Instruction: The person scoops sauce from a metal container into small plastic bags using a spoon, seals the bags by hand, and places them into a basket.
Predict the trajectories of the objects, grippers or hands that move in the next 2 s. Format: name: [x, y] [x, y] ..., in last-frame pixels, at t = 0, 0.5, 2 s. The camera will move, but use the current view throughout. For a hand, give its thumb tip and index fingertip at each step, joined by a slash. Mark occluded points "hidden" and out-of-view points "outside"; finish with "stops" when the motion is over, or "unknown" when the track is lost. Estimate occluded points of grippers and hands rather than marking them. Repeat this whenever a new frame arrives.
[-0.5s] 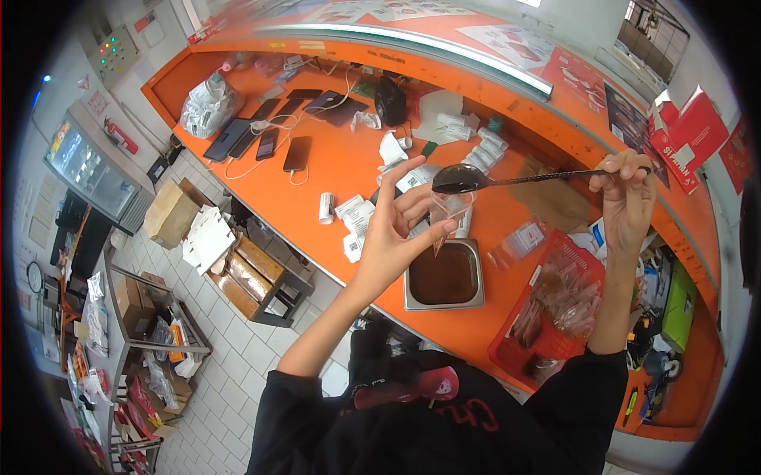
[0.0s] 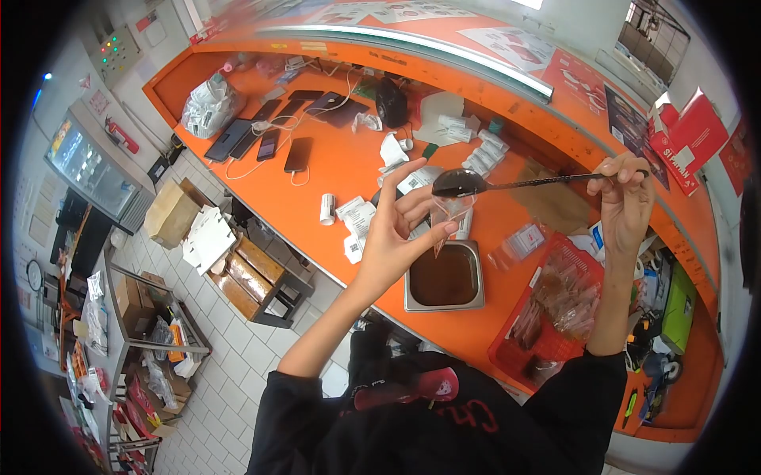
long metal spoon: [523, 183] [527, 181] [463, 274]
small clear zip bag: [446, 223] [447, 222] [446, 241]
left hand: [452, 229]/[421, 162] [454, 229]/[421, 163] [433, 235]/[403, 193]
right hand: [642, 174]/[618, 176] [642, 175]/[620, 177] [456, 241]/[461, 229]

